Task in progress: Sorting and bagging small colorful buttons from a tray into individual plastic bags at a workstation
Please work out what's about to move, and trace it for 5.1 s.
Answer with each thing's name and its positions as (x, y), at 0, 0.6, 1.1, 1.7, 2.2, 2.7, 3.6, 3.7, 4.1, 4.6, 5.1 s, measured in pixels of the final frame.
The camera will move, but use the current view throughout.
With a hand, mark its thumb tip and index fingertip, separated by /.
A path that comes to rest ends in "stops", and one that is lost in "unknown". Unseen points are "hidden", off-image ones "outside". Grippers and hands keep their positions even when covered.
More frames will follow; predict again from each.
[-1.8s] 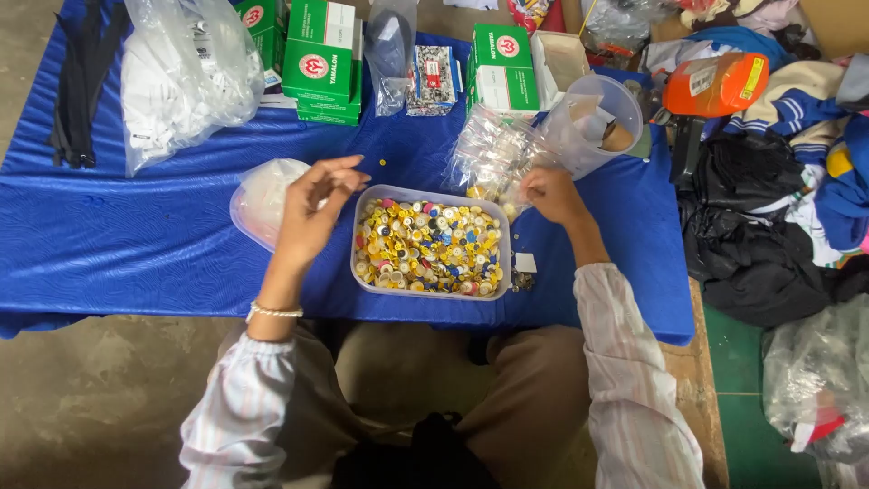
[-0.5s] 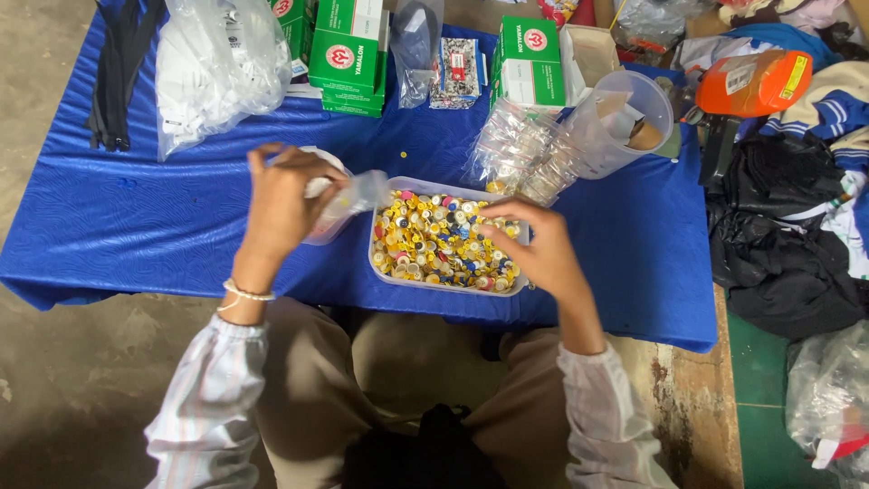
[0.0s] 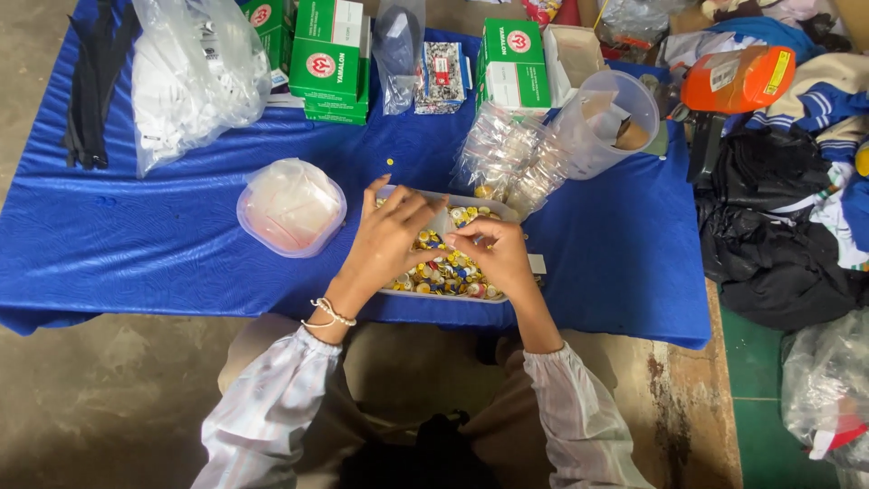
small clear zip bag: (437, 221) (453, 225) (462, 216) (376, 185) (338, 166) (388, 188) (417, 219) (420, 222) (434, 229) (415, 220) (422, 221)
small yellow button: (390, 162) (390, 162) (390, 162) (390, 162) (390, 170) (392, 182) hidden hidden hidden hidden hidden
red button: hidden hidden hidden hidden hidden hidden (469, 237) (479, 227) (471, 223) (462, 238) (455, 250)
small blue button: hidden hidden hidden hidden hidden hidden (457, 237) (467, 225) (438, 214) hidden hidden
left hand: (446, 249)/(443, 208) (435, 220)/(444, 227) (447, 246)/(456, 201) (406, 200)/(390, 155) (373, 184)/(349, 134) (406, 200)/(396, 166) (423, 235)/(426, 200) (422, 237)/(427, 204) (442, 245)/(433, 218) (430, 236)/(431, 194) (430, 233)/(435, 200)
right hand: (448, 238)/(449, 233) (473, 239)/(471, 230) (475, 230)/(466, 223) (437, 140)/(439, 134) (382, 163)/(383, 159) (399, 179)/(399, 163) (446, 248)/(447, 237) (455, 237)/(455, 223) (442, 222)/(443, 204) (459, 245)/(462, 234) (444, 261)/(438, 246)

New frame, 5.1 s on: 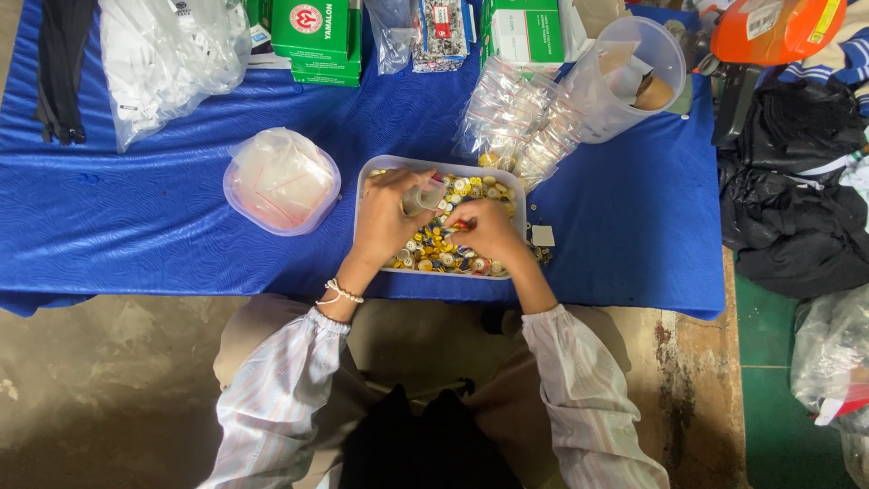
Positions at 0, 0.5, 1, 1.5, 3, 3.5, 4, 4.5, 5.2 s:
small clear zip bag: (424, 197) (441, 205) (429, 187) (436, 198) (441, 217) (429, 208) (438, 218) (447, 222) (487, 60)
red button: (460, 225) (479, 201) hidden hidden hidden (458, 221) (444, 204) hidden hidden
left hand: (432, 209)/(437, 174) (446, 219)/(446, 186) (445, 203)/(438, 161) (445, 208)/(450, 176) (461, 224)/(449, 201) (447, 220)/(430, 201) (456, 214)/(438, 200) (470, 264)/(457, 216) (329, 182)/(318, 153)
right hand: (448, 237)/(441, 221) (452, 205)/(454, 178) (473, 220)/(469, 207) (469, 218)/(461, 204) (446, 217)/(441, 202) (455, 237)/(454, 225) (449, 214)/(450, 197) (460, 224)/(455, 212) (501, 38)/(484, 41)

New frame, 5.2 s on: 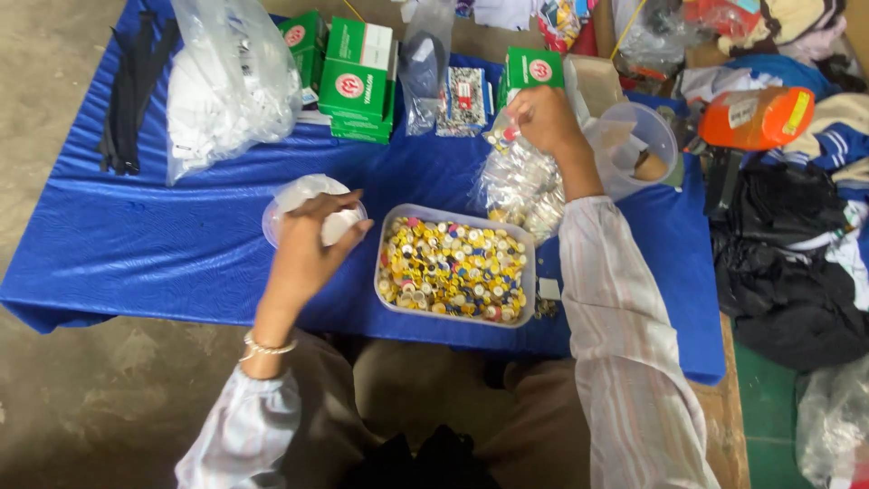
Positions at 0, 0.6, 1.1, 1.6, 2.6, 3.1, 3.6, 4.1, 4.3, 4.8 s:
small clear zip bag: (506, 130) (483, 138) stops
small clear zip bag: hidden hidden hidden (265, 184) (472, 250) (476, 251) (478, 235) (471, 233) (480, 235) (466, 262)
left hand: (369, 223)/(362, 198) (288, 213)/(274, 189) (255, 187)/(264, 181) (242, 190)/(241, 187) (471, 258)/(472, 238) (476, 260)/(490, 236) (471, 246)/(475, 255) (480, 247)/(469, 258) (471, 239)/(466, 233) (475, 283)/(480, 213)
right hand: (520, 114)/(505, 115) (499, 119)/(489, 109) (505, 129)/(502, 116) (495, 253)/(484, 242) (485, 258)/(482, 247) (489, 255)/(488, 244) (489, 249)/(492, 242) (484, 243)/(483, 232) (496, 238)/(497, 226) (468, 252)/(476, 252)

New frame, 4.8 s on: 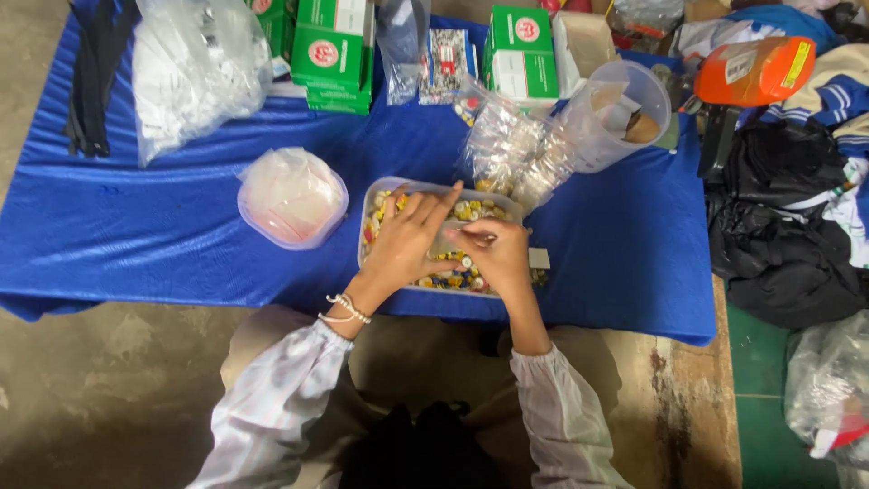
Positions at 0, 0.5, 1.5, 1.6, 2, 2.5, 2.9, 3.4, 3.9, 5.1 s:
small clear zip bag: (447, 240) (412, 218) (443, 232) (438, 230) (421, 211) (443, 228) (443, 226) (421, 204) (450, 225) (433, 217)
left hand: (457, 261)/(458, 189) (424, 227)/(425, 209) (449, 245)/(453, 217) (453, 240)/(454, 212) (447, 221)/(429, 184) (452, 239)/(448, 212) (448, 240)/(445, 219) (443, 212)/(435, 177) (453, 238)/(458, 203) (443, 229)/(440, 180)
right hand: (449, 230)/(457, 229) (444, 279)/(455, 265) (469, 225)/(458, 215) (486, 227)/(474, 217) (439, 257)/(436, 244) (457, 233)/(456, 212) (455, 216)/(454, 204) (433, 255)/(433, 246) (458, 226)/(456, 206) (460, 240)/(455, 227)

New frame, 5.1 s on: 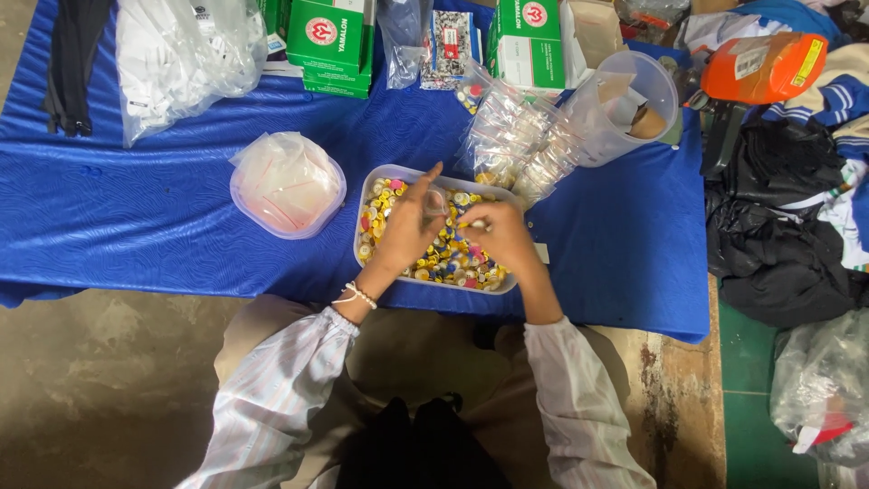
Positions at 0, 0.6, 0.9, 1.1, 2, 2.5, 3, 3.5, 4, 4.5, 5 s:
small clear zip bag: (434, 205) (446, 212) (447, 215) (446, 213) (457, 94) (465, 100) stops
small clear zip bag: hidden hidden hidden hidden hidden hidden (344, 131) (457, 196) (458, 187) (459, 207) (453, 186)
left hand: (444, 218)/(443, 167) (452, 227)/(456, 173) (450, 230)/(448, 169) (463, 242)/(441, 162) (212, 166)/(212, 152) (233, 156)/(230, 158) (295, 140)/(308, 131) (470, 242)/(464, 227) (461, 224)/(460, 216) (449, 213)/(443, 224) (464, 215)/(462, 224)
right hand: (461, 230)/(456, 216) (455, 213)/(449, 199) (446, 231)/(442, 212) (460, 212)/(452, 204) (480, 69)/(473, 58) (484, 84)/(478, 75) (444, 158)/(440, 135) (457, 236)/(467, 221) (473, 222)/(471, 213) (472, 215)/(469, 206) (472, 215)/(471, 201)

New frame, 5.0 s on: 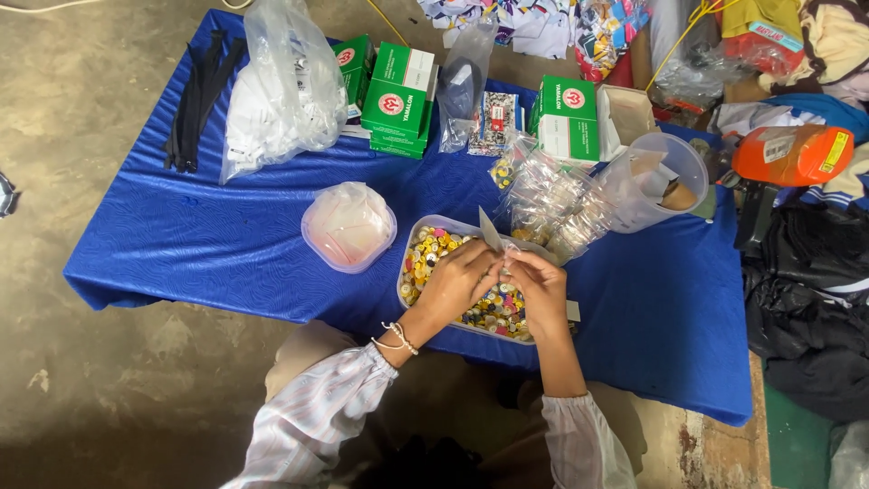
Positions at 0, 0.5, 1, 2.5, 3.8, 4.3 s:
small clear zip bag: (492, 235) (494, 268) (489, 267) (479, 258) (488, 265) (471, 248)
left hand: (500, 260)/(497, 268) (476, 258)/(481, 251) (503, 270)/(496, 259) (482, 274)/(477, 250) (492, 276)/(487, 255) (490, 260)/(481, 237)
right hand: (506, 263)/(506, 251) (497, 274)/(500, 260) (492, 268)/(498, 255) (500, 258)/(500, 241) (503, 259)/(498, 244) (501, 294)/(503, 288)

